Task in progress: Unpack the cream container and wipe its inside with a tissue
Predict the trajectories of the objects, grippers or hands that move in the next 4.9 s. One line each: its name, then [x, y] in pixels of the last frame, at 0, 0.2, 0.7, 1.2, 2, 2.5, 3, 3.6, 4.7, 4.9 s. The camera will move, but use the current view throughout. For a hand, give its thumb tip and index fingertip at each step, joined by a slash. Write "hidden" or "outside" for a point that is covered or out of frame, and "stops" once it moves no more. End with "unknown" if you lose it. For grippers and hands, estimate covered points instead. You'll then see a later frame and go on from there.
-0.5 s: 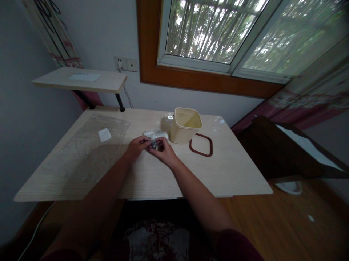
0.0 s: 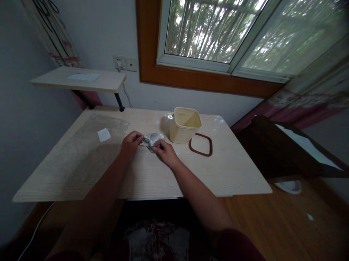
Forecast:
left hand: [143, 137]/[143, 138] [139, 135]/[139, 136] [146, 137]/[144, 135] [147, 138]/[148, 141] [132, 130]/[134, 131] [145, 137]/[143, 138] [144, 137]/[144, 139] [144, 139]/[146, 130] [145, 143]/[144, 147] [144, 143]/[143, 147]

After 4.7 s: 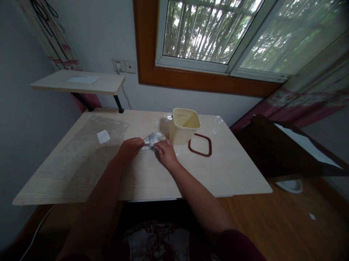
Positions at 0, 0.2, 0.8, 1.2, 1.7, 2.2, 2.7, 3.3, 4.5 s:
left hand: [145, 144]/[144, 148] [143, 144]/[143, 148] [139, 141]/[140, 145] [135, 136]/[134, 142] [144, 141]/[147, 138] [146, 143]/[148, 145] [148, 143]/[147, 143] [150, 148]/[148, 148] [146, 145]/[147, 145]
right hand: [154, 147]/[152, 148] [154, 147]/[152, 148] [153, 147]/[152, 148] [154, 147]/[152, 148] [154, 147]/[152, 148] [155, 146]/[154, 146] [154, 147]/[153, 144] [151, 151]/[150, 148] [149, 152]/[149, 151]

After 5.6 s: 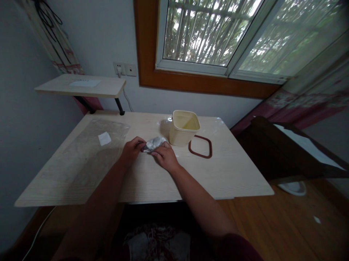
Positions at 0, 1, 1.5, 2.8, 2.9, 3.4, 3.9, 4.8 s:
left hand: [144, 144]/[145, 144] [139, 138]/[139, 137] [148, 146]/[147, 143] [151, 150]/[155, 146] [151, 149]/[154, 148] [148, 148]/[148, 152] [146, 147]/[145, 152] [144, 144]/[143, 150]

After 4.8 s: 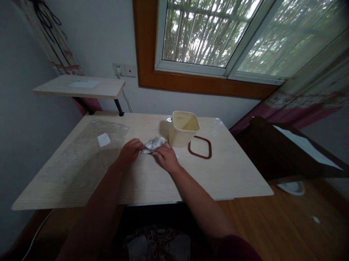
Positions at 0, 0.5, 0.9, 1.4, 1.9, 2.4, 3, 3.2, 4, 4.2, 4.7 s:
left hand: [144, 146]/[143, 151] [141, 142]/[140, 148] [146, 146]/[149, 143] [150, 149]/[151, 148] [148, 149]/[148, 151] [149, 151]/[147, 150] [148, 149]/[149, 149] [146, 149]/[149, 149] [148, 148]/[150, 147] [151, 151]/[152, 147] [151, 151]/[152, 150]

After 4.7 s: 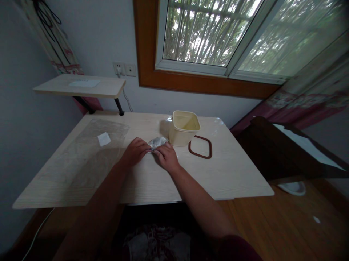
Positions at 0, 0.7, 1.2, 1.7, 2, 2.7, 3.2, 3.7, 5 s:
crumpled white printed plastic bag: [157, 144] [157, 143] [157, 144] [158, 143] [157, 142] [155, 148] [152, 146] [153, 159] [230, 139]
left hand: [151, 151]/[152, 149] [150, 151]/[152, 151] [151, 151]/[150, 153] [150, 150]/[150, 152] [148, 148]/[148, 152] [141, 141]/[142, 146] [136, 138]/[139, 142] [132, 135]/[134, 136] [132, 136]/[134, 137]
right hand: [154, 151]/[153, 153] [153, 152]/[153, 151] [152, 152]/[151, 151] [153, 151]/[153, 150] [155, 150]/[154, 151] [151, 157]/[156, 150] [153, 152]/[155, 147] [155, 152]/[156, 152] [239, 132]/[236, 132]

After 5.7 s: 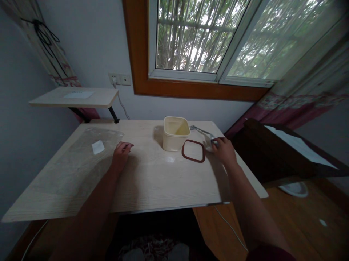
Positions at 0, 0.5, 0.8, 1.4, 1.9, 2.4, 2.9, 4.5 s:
cream plastic container: [176, 133] [176, 133] [176, 133] [168, 135] [155, 137] [153, 139] stops
left hand: [131, 145]/[133, 146] [131, 145]/[133, 147] [131, 145]/[134, 146] [138, 150]/[141, 142] [139, 151]/[140, 141] [137, 150]/[141, 146] [137, 150]/[139, 146] unknown
right hand: [213, 144]/[212, 140] [212, 151]/[209, 147] [203, 147]/[200, 139] [178, 148]/[176, 135] [166, 151]/[166, 140] [165, 154]/[164, 142] [165, 157]/[163, 143] [172, 152]/[167, 146]

